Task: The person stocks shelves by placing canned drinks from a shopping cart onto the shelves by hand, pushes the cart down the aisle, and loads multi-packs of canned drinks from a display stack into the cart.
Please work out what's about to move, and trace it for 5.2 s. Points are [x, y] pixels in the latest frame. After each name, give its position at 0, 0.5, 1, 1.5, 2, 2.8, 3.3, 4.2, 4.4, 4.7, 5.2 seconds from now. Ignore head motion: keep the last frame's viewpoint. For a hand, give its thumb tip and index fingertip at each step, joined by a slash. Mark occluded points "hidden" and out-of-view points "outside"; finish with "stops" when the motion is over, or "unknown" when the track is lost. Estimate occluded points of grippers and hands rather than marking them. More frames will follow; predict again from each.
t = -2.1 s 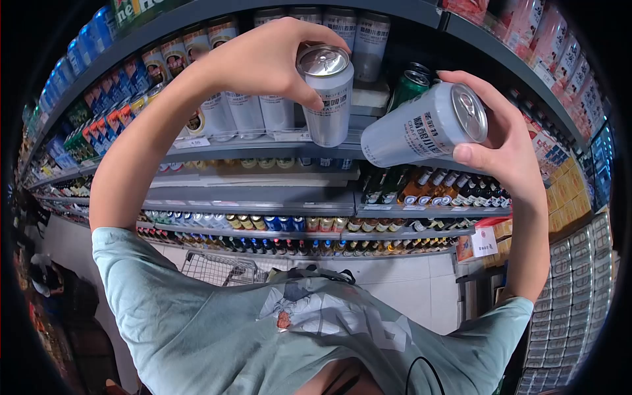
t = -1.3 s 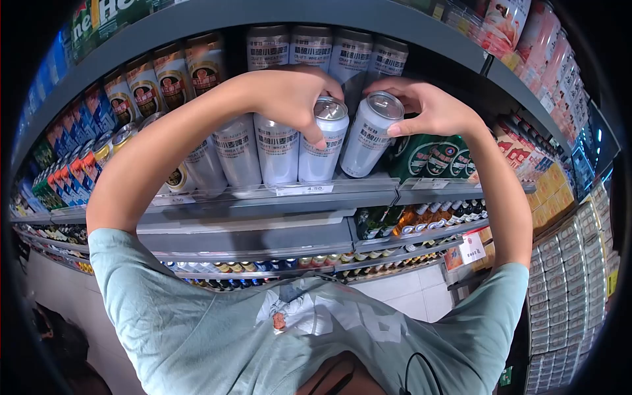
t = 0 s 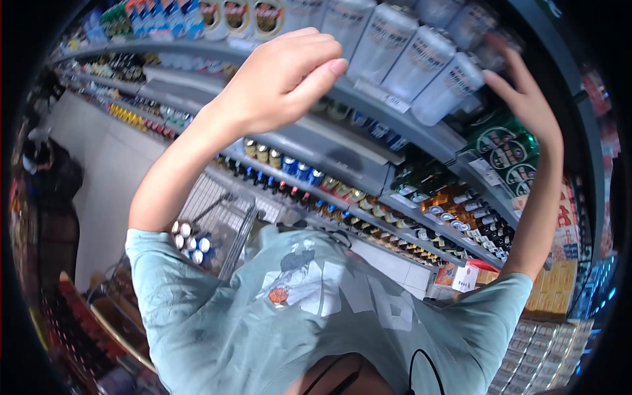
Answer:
blue beer can: hidden [200, 258] [200, 258] [203, 256] [205, 254] [227, 213] [350, 163] [374, 161] stops
blue beer can: hidden [209, 247] [209, 247] [207, 247] [214, 249] [304, 264] [399, 223] [391, 170] [390, 169] stops
left hand: [340, 65]/[316, 70] [214, 295]/[219, 297] [196, 273]/[190, 264] [197, 260]/[192, 251] [199, 262]/[198, 257] [229, 228]/[209, 202] [355, 175]/[366, 142] [377, 163]/[393, 146] [374, 165]/[387, 150] [375, 166]/[388, 148] [379, 167]/[392, 142]
right hand: [488, 73]/[489, 38] [327, 219]/[329, 230] [215, 250]/[213, 239] [204, 253]/[198, 237] [211, 253]/[206, 240] [304, 285]/[316, 258] [402, 244]/[418, 213] [397, 178]/[401, 153] [395, 176]/[397, 157] [393, 176]/[398, 154] [390, 174]/[396, 150]

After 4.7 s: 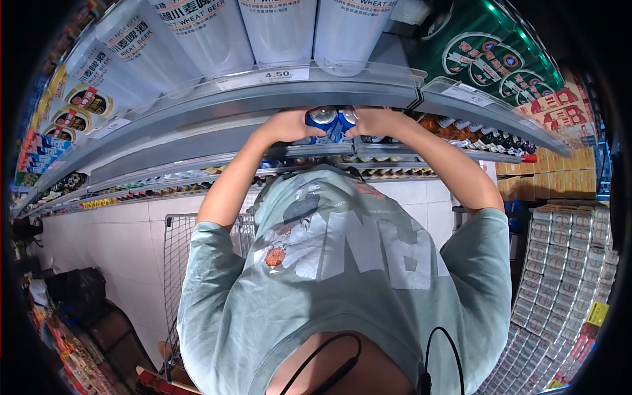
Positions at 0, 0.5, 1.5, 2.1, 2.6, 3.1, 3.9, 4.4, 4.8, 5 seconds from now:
blue beer can: [215, 292] [215, 292] [215, 292] [216, 291] [218, 290] [226, 288] [227, 177] [254, 124] [260, 129] [263, 132]
blue beer can: [215, 279] [215, 279] [215, 279] [217, 280] [220, 274] [224, 268] [278, 175] [282, 121] [283, 127] [279, 130]
left hand: [322, 137]/[328, 106] [327, 137]/[329, 98] [234, 317]/[228, 314] [218, 294]/[205, 293] [219, 294]/[206, 291] [225, 296]/[211, 290] [228, 201]/[206, 163] [251, 137]/[247, 100] [257, 135]/[259, 107] [260, 137]/[261, 111]
right hand: [351, 134]/[346, 105] [346, 134]/[340, 101] [264, 288]/[266, 288] [218, 288]/[206, 274] [217, 284]/[212, 269] [222, 282]/[217, 260] [277, 200]/[272, 154] [272, 132]/[283, 98] [271, 133]/[276, 100] [266, 135]/[270, 107]

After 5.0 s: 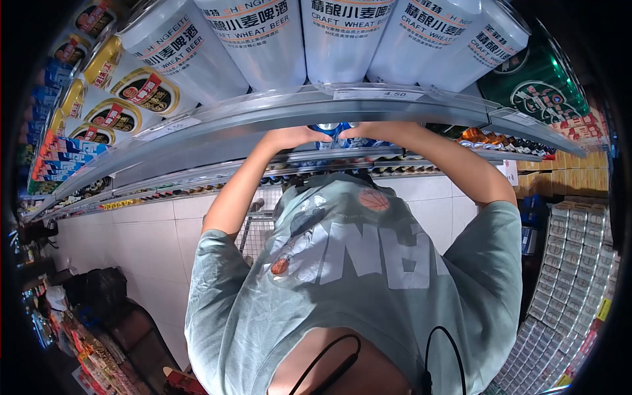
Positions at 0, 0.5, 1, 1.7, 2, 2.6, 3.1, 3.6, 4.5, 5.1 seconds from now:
blue beer can: [347, 134] [344, 131] [357, 149] [357, 150] [356, 147] [351, 134] [356, 130] stops
pale green beer can: [236, 287] [236, 287] [236, 287] [236, 287] [236, 287] [236, 287] [236, 287] [236, 287] [219, 275] [212, 276]
pale green beer can: [238, 275] [238, 275] [238, 275] [238, 275] [238, 275] [238, 275] [238, 275] [238, 275] [223, 261] [249, 257]
wire shopping cart: [252, 232] [252, 232] [252, 232] [253, 297] [244, 299] [240, 305] [234, 298] [228, 288] stops
left hand: [330, 141]/[327, 113] [330, 143]/[326, 115] [291, 227]/[270, 219] [288, 293]/[288, 295] [283, 294]/[282, 295] [269, 298]/[270, 300] [259, 294]/[263, 299] [220, 293]/[210, 289] [216, 282]/[204, 277] [211, 289]/[193, 279]
right hand: [341, 141]/[339, 111] [342, 140]/[336, 104] [348, 133]/[349, 101] [406, 191]/[405, 191] [371, 147]/[365, 113] [355, 146]/[344, 111] [314, 196]/[325, 203] [216, 278]/[206, 270] [223, 269]/[212, 259] [255, 271]/[240, 245]

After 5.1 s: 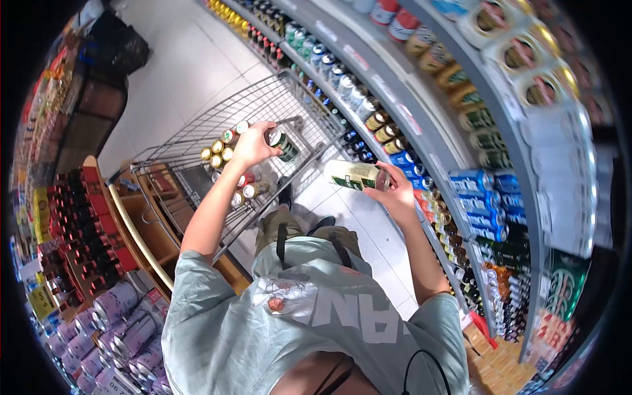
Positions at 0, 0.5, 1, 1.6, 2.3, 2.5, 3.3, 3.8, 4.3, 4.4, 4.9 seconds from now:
pale green beer can: [281, 145] [416, 124] [452, 136] [448, 143] stops
pale green beer can: [357, 176] [451, 192] [468, 160] [459, 161] [460, 161] [463, 160] stops
gold can with red rim and green tab: [229, 136] [229, 136] [229, 136] [229, 136] [229, 136] [229, 136] [229, 136] [229, 136] [237, 136] [237, 138] [249, 140]
gold can with red rim and green tab: [243, 127] [243, 127] [243, 127] [243, 127] [243, 127] [243, 127] [243, 127] [243, 127] [247, 130] [250, 132] [278, 137]
left hand: [279, 153]/[273, 126] [429, 143]/[451, 117] [461, 146]/[481, 135] [460, 144]/[476, 136] [459, 151]/[477, 139] [457, 152]/[475, 131] [325, 229]/[327, 229] [249, 171]/[242, 161] [230, 138]/[230, 124] [229, 138]/[231, 125] [240, 136]/[243, 123]
right hand: [366, 192]/[378, 164] [466, 221]/[484, 200] [481, 174]/[496, 159] [471, 161]/[485, 149] [472, 164]/[483, 151] [476, 166]/[490, 151] [390, 232]/[386, 239] [322, 183]/[324, 176] [240, 133]/[235, 118] [242, 134]/[237, 121] [266, 133]/[270, 116]

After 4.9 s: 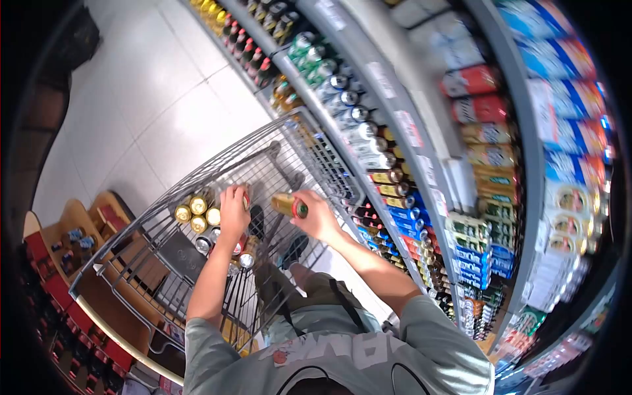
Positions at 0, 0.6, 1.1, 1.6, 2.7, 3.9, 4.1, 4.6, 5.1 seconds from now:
gold can with red rim and green tab: [242, 199] [462, 230] [488, 206] [477, 200] [467, 195] stops
gold can with red rim and green tab: [289, 205] [472, 274] [493, 238] [480, 215] [468, 207] [468, 212] stops
wire shopping cart: [227, 232] [227, 232] [227, 232] [227, 232] [227, 232] [230, 243] [223, 243] [212, 225] [190, 200]
left hand: [241, 207]/[245, 190] [465, 247]/[487, 223] [493, 221]/[507, 204] [488, 215]/[498, 200] [477, 218]/[488, 202] [271, 301]/[266, 302] [269, 299]/[262, 298] [259, 283]/[252, 281] [231, 262]/[225, 260]
right hand: [293, 221]/[295, 195] [476, 295]/[494, 280] [497, 257]/[512, 241] [488, 230]/[498, 211] [476, 220]/[489, 201] [332, 212]/[331, 222] [330, 211]/[330, 217] [323, 189]/[322, 196] [303, 171]/[303, 176]

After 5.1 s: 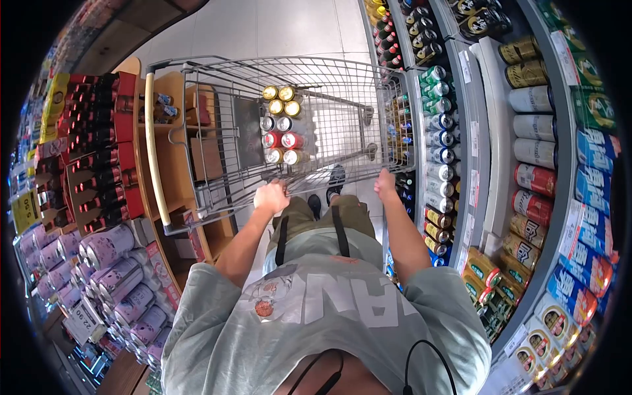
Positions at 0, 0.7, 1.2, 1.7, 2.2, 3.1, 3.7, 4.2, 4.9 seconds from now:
gold beer can with silver top: [274, 156] [274, 156] [277, 155] [278, 156] [274, 156] [443, 197] [496, 220] [489, 228] [489, 229]
gold beer can with silver top: [294, 157] [294, 157] [296, 159] [295, 156] [327, 145] [471, 273] [503, 268] [497, 262] [548, 308]
wire shopping cart: [284, 133] [274, 119] stops
left hand: [287, 194]/[284, 190] [285, 150]/[277, 148] [281, 135]/[277, 146] [279, 136]/[272, 149] [277, 151]/[260, 157] [447, 227]/[465, 194] [507, 234]/[516, 228] [500, 241]/[507, 235] [463, 187]/[466, 186]
right hand: [381, 169]/[378, 173] [333, 153]/[335, 152] [278, 146]/[296, 134] [281, 145]/[296, 135] [319, 151]/[336, 137] [468, 298]/[491, 289] [508, 273]/[519, 270] [496, 259]/[512, 256] outside

